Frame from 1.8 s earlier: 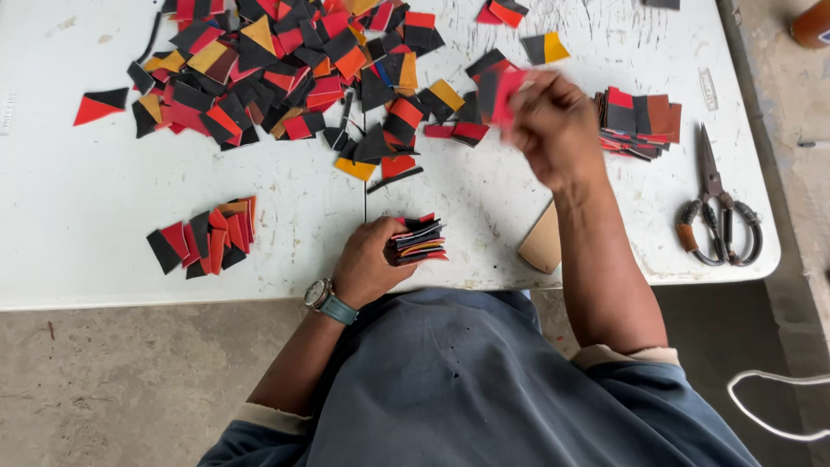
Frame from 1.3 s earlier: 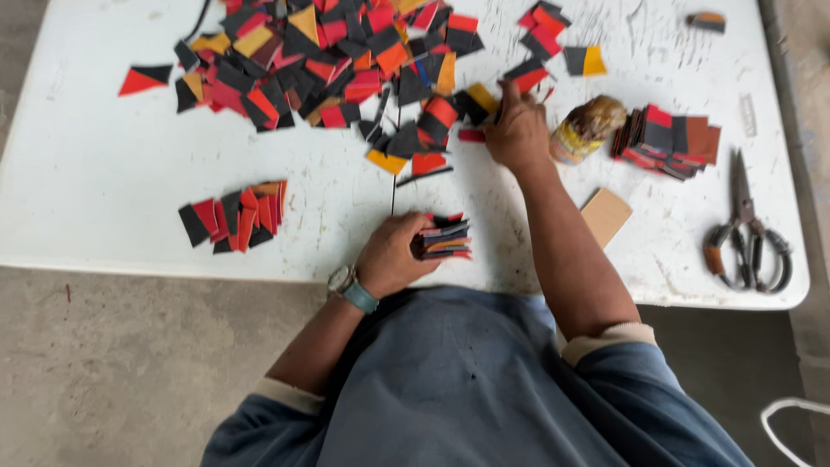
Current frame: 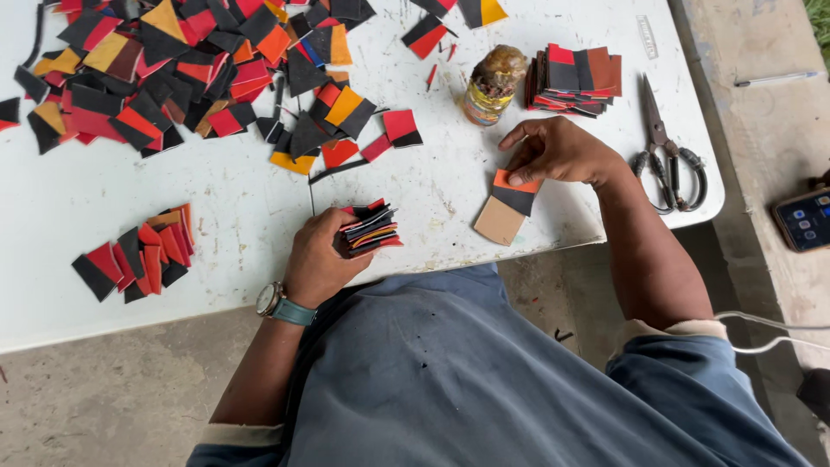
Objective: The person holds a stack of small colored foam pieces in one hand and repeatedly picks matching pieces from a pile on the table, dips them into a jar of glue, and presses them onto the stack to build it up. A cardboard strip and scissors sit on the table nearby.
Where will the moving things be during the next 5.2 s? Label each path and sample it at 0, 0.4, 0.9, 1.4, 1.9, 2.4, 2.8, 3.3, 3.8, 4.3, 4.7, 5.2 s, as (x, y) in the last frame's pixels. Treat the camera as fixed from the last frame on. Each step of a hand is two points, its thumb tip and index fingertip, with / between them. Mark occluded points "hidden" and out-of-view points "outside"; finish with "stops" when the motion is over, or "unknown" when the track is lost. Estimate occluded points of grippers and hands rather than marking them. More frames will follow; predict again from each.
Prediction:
stack of colored foam pieces: (370, 228) (367, 228) (368, 229) (373, 228) (382, 222) (386, 220) (380, 224) (371, 229) (369, 229) (373, 227) (383, 224) (386, 222)
orange and black foam piece: (516, 191) (519, 190) (521, 186) (506, 183) outside stops
yellow and black foam piece: (350, 112) (350, 112) (350, 112) (350, 112) (350, 112) (347, 107) (390, 134) (519, 188) (513, 180) (491, 187) (400, 176) (388, 168)
left hand: (374, 250)/(355, 223) (372, 251)/(354, 221) (373, 251)/(353, 222) (377, 246)/(358, 220) (388, 240)/(368, 213) (392, 239)/(371, 213) (385, 243)/(365, 215) (374, 250)/(355, 222) (374, 252)/(354, 222) (380, 247)/(361, 222) (388, 244)/(369, 214) (393, 242)/(372, 213)
right hand: (513, 183)/(502, 150) (516, 182)/(510, 158) (518, 175)/(524, 154) (510, 168)/(505, 149) (506, 56)/(515, 28) (352, 118)/(360, 94) (421, 126)/(408, 110) (517, 179)/(512, 148) (514, 172)/(518, 154) (500, 165)/(498, 149) (432, 156)/(424, 131) (419, 142)/(409, 113)

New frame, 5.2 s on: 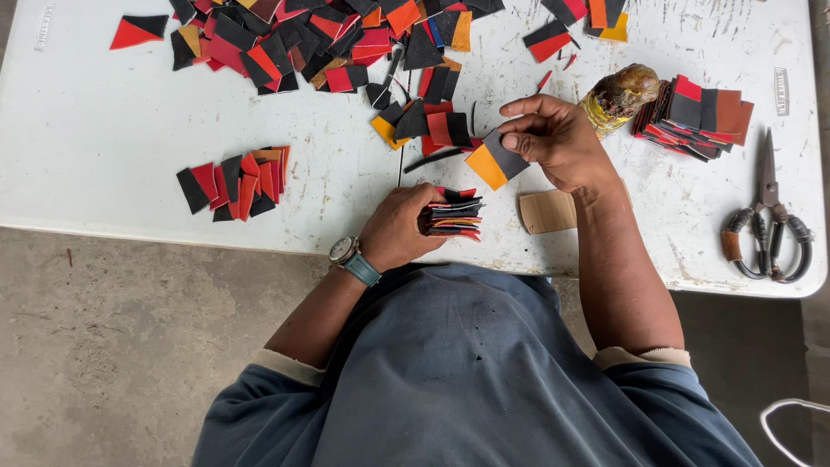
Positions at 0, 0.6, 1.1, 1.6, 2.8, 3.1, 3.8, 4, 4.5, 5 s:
yellow and black foam piece: (497, 158) (449, 178) (457, 187) (453, 191) (444, 192) (443, 192) (452, 190) stops
crimson foam piece with black edge: (516, 142) (516, 142) (516, 142) (516, 142) (589, 202) (581, 204) (592, 47) stops
tan, black and red foam piece: (440, 80) (440, 80) (440, 80) (440, 80) (440, 80) (440, 80) (440, 80) (440, 80) (452, 55) (484, 53)
right hand: (506, 144)/(505, 114) (471, 176)/(452, 152) (483, 194)/(480, 186) (528, 140)/(518, 128) (590, 214)/(590, 186) (584, 216)/(584, 182) (664, 53)/outside (526, 141)/(530, 105) (425, 65)/(445, 31) (497, 29)/(493, 13)

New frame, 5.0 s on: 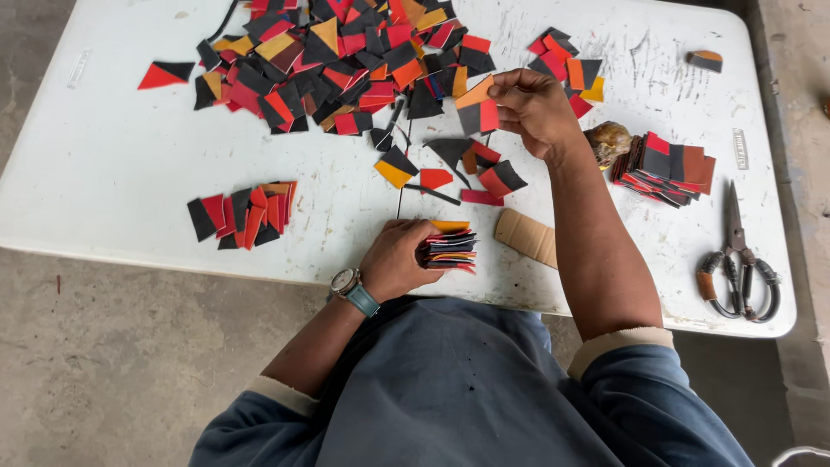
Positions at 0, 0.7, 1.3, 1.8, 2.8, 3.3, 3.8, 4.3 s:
yellow and black foam piece: (449, 226) (451, 236) (446, 238) (437, 238) hidden hidden hidden hidden
tan, black and red foam piece: (477, 106) (476, 118) (474, 183) (472, 182) (453, 234) (450, 225) stops
black foam piece: hidden hidden hidden hidden hidden hidden (430, 86) (474, 96)
left hand: (447, 269)/(436, 235) (448, 277)/(438, 242) (441, 286)/(434, 248) (433, 283)/(425, 249) (448, 278)/(437, 241) (452, 268)/(436, 239) stops
right hand: (489, 86)/(486, 73) (495, 108)/(497, 82) (478, 172)/(472, 144) (475, 173)/(466, 146) (480, 237)/(474, 230) (490, 169)/(486, 153) (405, 105)/(396, 82) (472, 86)/(461, 68)

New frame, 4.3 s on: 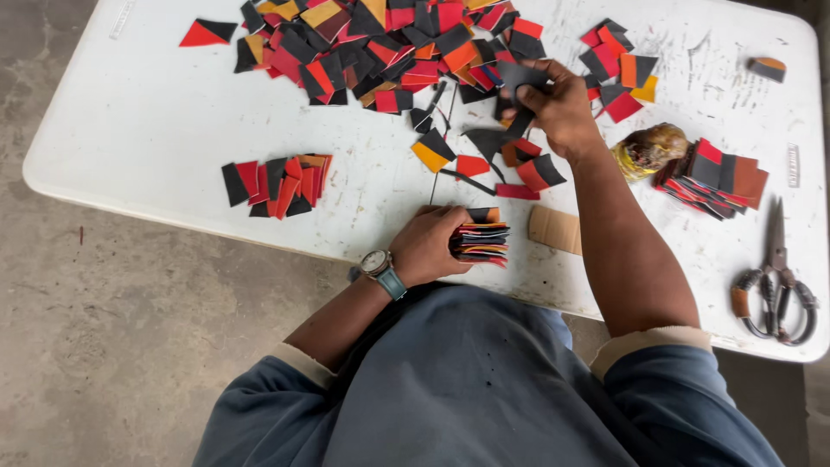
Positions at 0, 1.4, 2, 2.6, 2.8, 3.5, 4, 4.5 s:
stack of colored foam pieces: (481, 239) (475, 238) (469, 240) (460, 243) (466, 242) (477, 249) stops
tan, black and red foam piece: (482, 215) (477, 216) (471, 219) (462, 221) (469, 221) (481, 225) stops
black foam piece: (521, 84) (531, 119) stops
half red, half black foam rectangle: hidden (509, 92) (541, 194) (582, 248) (623, 233) (660, 41) stops
black foam piece with orange edge: hidden hidden (463, 175) (463, 175) (463, 175) (467, 170) (521, 105) hidden
diagonally split red and black foam piece: hidden hidden (467, 178) (467, 178) (467, 178) (467, 178) (467, 178) (473, 145)
left hand: (475, 261)/(467, 228) (470, 262)/(462, 228) (463, 264)/(457, 232) (453, 267)/(448, 234) (457, 266)/(452, 233) (474, 270)/(466, 236) stops
right hand: (517, 74)/(507, 54) (530, 89)/(543, 30) (567, 185)/(569, 150) (601, 239)/(618, 228) (656, 215)/(673, 204) (475, 185)/(491, 154) (545, 101)/(560, 81) (476, 157)/(468, 141)

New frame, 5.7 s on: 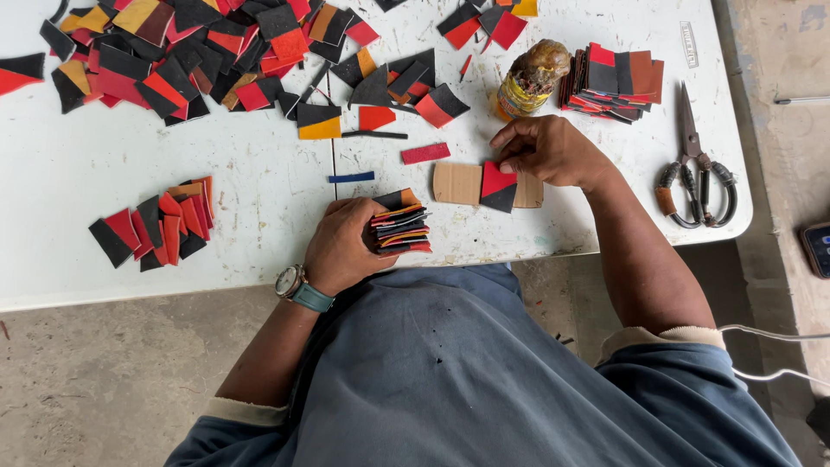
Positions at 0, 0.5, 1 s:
right hand: (504, 171)/(496, 148) (511, 220)/(514, 139) (517, 217)/(520, 146)

